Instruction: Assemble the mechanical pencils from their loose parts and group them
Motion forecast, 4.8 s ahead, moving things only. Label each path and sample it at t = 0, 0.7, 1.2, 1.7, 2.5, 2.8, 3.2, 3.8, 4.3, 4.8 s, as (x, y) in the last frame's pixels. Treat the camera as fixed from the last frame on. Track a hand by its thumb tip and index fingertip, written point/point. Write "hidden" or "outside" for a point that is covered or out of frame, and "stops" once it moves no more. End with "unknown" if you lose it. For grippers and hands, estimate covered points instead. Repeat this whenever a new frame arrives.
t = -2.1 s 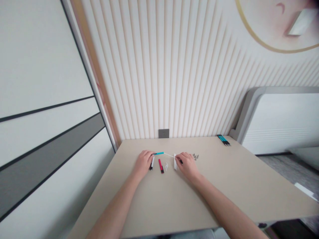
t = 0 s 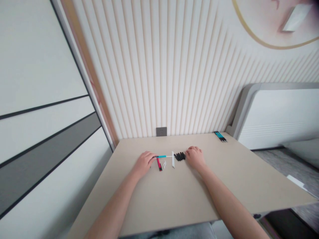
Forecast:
black pencil grip section: (179, 157) (179, 157) hidden hidden hidden hidden hidden hidden (177, 156) (180, 146)
right hand: (187, 152)/(186, 154) (185, 151)/(184, 152) (176, 155)/(174, 156) (175, 156)/(173, 157) (174, 158)/(171, 158) (173, 159)/(170, 155) (174, 157)/(171, 155) (178, 155)/(177, 156) (177, 158)/(176, 159) (182, 148)/(180, 143)

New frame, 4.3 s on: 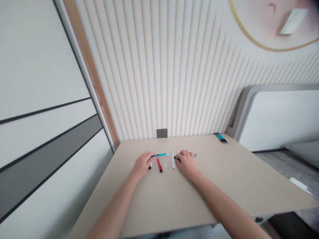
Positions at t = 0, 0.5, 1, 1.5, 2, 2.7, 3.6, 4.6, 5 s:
black pencil grip section: (178, 158) (181, 148) (180, 150) (175, 152) (172, 155) (173, 158) (171, 155) stops
right hand: (177, 159)/(177, 160) (182, 150)/(180, 144) (180, 150)/(181, 147) (178, 152)/(180, 151) (175, 155)/(175, 153) (175, 154)/(174, 163) (176, 155)/(173, 153) (175, 155)/(174, 162) (175, 157)/(173, 156)

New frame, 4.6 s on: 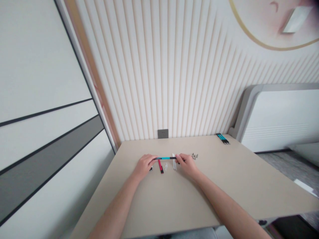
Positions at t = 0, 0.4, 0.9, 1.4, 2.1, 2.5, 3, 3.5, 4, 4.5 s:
small metal cone tip: hidden hidden hidden hidden (190, 154) (177, 153) stops
right hand: (176, 155)/(176, 162) (176, 158)/(174, 156) (176, 157)/(174, 157) (194, 151)/(194, 152) (191, 151)/(190, 152) (178, 153)/(177, 153) (176, 156)/(175, 156) (177, 155)/(177, 162) (176, 157)/(175, 157) (178, 153)/(176, 161)

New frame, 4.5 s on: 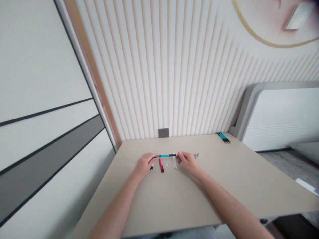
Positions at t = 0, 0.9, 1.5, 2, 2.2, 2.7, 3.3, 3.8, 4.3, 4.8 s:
left hand: (156, 158)/(159, 157) (157, 159)/(159, 157) (157, 159)/(159, 158) (157, 159)/(156, 158) (157, 158)/(155, 161) (159, 160)/(156, 162) (158, 159)/(155, 160) (158, 158)/(157, 158) (159, 159)/(157, 158) (158, 158)/(157, 156)
right hand: (179, 153)/(177, 160) (178, 154)/(177, 159) (176, 157)/(174, 154) stops

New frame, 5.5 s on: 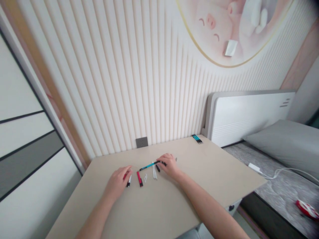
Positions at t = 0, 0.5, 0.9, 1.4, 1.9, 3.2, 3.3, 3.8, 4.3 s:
turquoise pencil barrel: (148, 167) (191, 144) (195, 143) stops
black pencil grip section: (156, 163) (196, 146) (199, 146) (197, 144) hidden (196, 148) stops
white pencil barrel: (130, 181) (130, 181) (130, 181) (130, 181) (130, 181) (133, 179) (135, 177) (143, 180) (137, 174)
left hand: (131, 172)/(132, 168) (121, 171)/(122, 168) (123, 171)/(123, 170) (125, 171)/(125, 173) (125, 172)/(126, 173) (138, 190)/(137, 172) (139, 188)/(137, 169) (147, 186)/(150, 173) (135, 175)/(137, 173)
right hand: (158, 163)/(156, 161) (195, 146)/(196, 146) (200, 149)/(200, 147) (200, 147)/(199, 146) (200, 144)/(199, 145) (154, 174)/(150, 173) (153, 177)/(148, 173) (146, 185)/(144, 181) (149, 180)/(146, 176)

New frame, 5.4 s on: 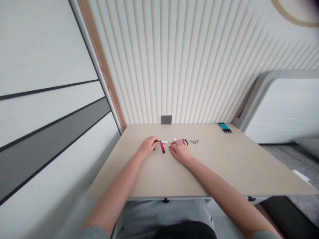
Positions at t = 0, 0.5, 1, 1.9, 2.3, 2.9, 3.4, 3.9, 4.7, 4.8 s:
right hand: (170, 149)/(169, 149) (172, 145)/(170, 145) (172, 145)/(169, 142) (177, 148)/(177, 149) (178, 147)/(180, 150) (178, 147)/(180, 150) (180, 146)/(181, 149) stops

